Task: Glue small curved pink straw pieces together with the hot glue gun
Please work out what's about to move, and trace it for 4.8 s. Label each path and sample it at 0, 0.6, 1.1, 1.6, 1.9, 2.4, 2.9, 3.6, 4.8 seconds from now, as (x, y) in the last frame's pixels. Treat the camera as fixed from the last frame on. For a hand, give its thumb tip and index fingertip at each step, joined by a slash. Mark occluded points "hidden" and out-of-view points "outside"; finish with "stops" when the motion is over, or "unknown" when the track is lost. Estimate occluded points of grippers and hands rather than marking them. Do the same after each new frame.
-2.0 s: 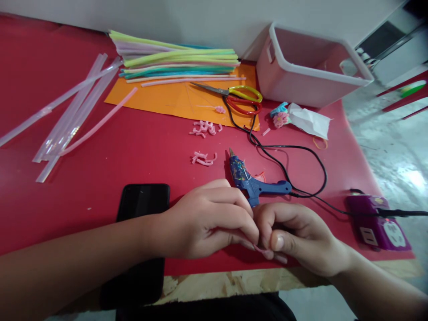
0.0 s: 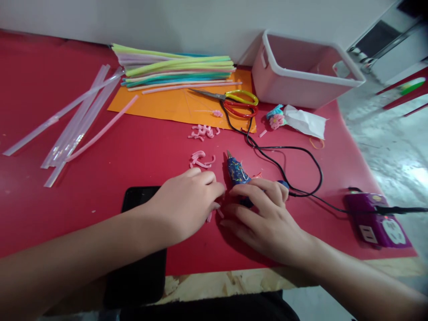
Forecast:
blue hot glue gun: (239, 175) (239, 175) (239, 175) (239, 175) (239, 175) (245, 185) (254, 193) (275, 210) (275, 211)
small curved pink straw piece: (220, 212) (232, 203) (246, 211) (244, 207) (245, 207) (208, 154) (213, 160) (218, 168) (218, 167)
left hand: (215, 198)/(215, 201) (232, 202)/(233, 197) (251, 221)/(245, 216) (245, 212)/(249, 216) (241, 217)/(242, 225) (211, 161)/(209, 174) (213, 168)/(209, 179) (216, 178)/(210, 191) (216, 178)/(211, 191)
right hand: (226, 217)/(228, 213) (242, 204)/(241, 210) (256, 205)/(257, 196) (250, 206)/(247, 207) (252, 209)/(251, 211) (268, 190)/(252, 175) unknown

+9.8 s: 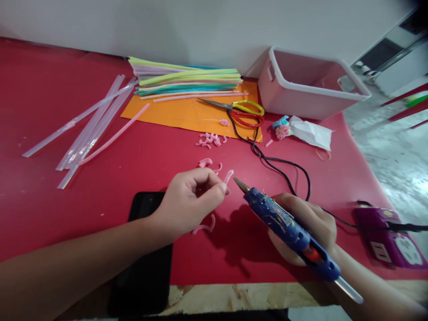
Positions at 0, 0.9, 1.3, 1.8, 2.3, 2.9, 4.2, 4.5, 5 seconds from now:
blue hot glue gun: (290, 229) (283, 228) (286, 225) (286, 227) (285, 230) (316, 189) (315, 188) (315, 189) (319, 189)
small curved pink straw piece: (228, 177) (232, 179) (232, 180) (233, 180) (235, 178) (256, 221) stops
left hand: (223, 189)/(220, 199) (226, 191)/(221, 202) (224, 194)/(222, 202) (224, 192)/(223, 200) (227, 190)/(225, 202) (247, 219)/(244, 237) (250, 225)/(251, 222) (248, 225)/(251, 225) (244, 223)/(251, 223)
right hand: (273, 220)/(270, 218) (269, 221)/(267, 218) (269, 218)/(268, 216) (270, 219)/(268, 217) (267, 222)/(266, 220) (268, 217)/(276, 200) (266, 216)/(279, 204) (263, 215)/(277, 203) (265, 211)/(278, 204)

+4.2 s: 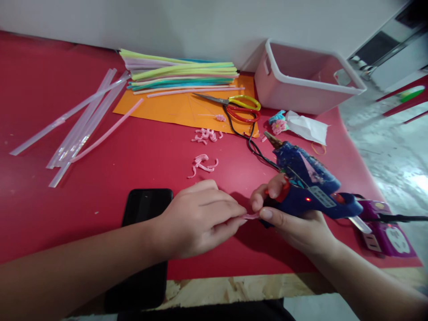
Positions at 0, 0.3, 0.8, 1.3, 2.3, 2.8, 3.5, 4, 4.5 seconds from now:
blue hot glue gun: (309, 181) (309, 182) (313, 182) (315, 206) (306, 214) (306, 214) (303, 217) (306, 216) (299, 224)
small curved pink straw piece: (251, 216) (251, 216) (253, 215) (235, 174) (234, 172) (234, 172) (234, 171) (235, 175) (236, 178)
left hand: (245, 219)/(247, 216) (243, 219)/(246, 220) (240, 218)/(247, 217) (228, 181)/(228, 185) (224, 178)/(226, 182) (223, 178)/(226, 180) (223, 178)/(225, 181) (225, 181)/(227, 185) (235, 183)/(235, 188)
right hand: (261, 210)/(274, 198) (259, 209)/(272, 197) (261, 205)/(274, 198) (271, 210)/(267, 204) (272, 211)/(273, 211) (273, 209)/(271, 208) (275, 215)/(275, 216) (273, 212)/(277, 215) (269, 211)/(273, 215)

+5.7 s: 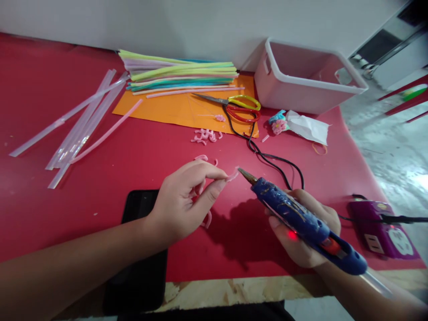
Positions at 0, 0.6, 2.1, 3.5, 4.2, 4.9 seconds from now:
blue hot glue gun: (304, 223) (304, 225) (305, 222) (303, 220) (297, 228) (296, 227)

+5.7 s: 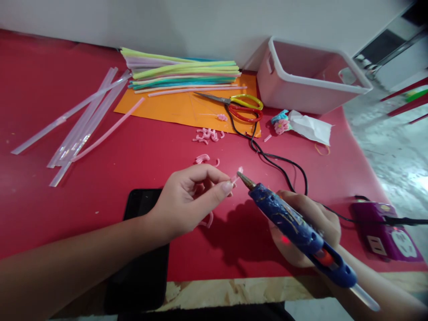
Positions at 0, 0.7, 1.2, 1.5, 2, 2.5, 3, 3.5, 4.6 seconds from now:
blue hot glue gun: (298, 230) (304, 235) (309, 227) (308, 229) (304, 230) (302, 231) (297, 233) (335, 212) (308, 213)
small curved pink straw piece: (237, 177) (237, 175) (240, 179) (239, 180) (238, 180) (238, 180) (238, 177) (244, 187) (238, 175)
left hand: (229, 185)/(227, 192) (230, 185)/(228, 191) (231, 185)/(231, 189) (231, 185)/(229, 190) (233, 187)/(228, 191) (232, 187)/(229, 192) (232, 187)/(228, 193) (233, 193)/(233, 200) (234, 183)/(230, 191)
right hand: (269, 217)/(274, 221) (271, 215)/(274, 222) (275, 212)/(281, 220) (274, 212)/(281, 221) (273, 215)/(279, 220) (268, 218)/(275, 221) (271, 219)/(271, 220) (272, 207)/(270, 205) (266, 205)/(271, 200)

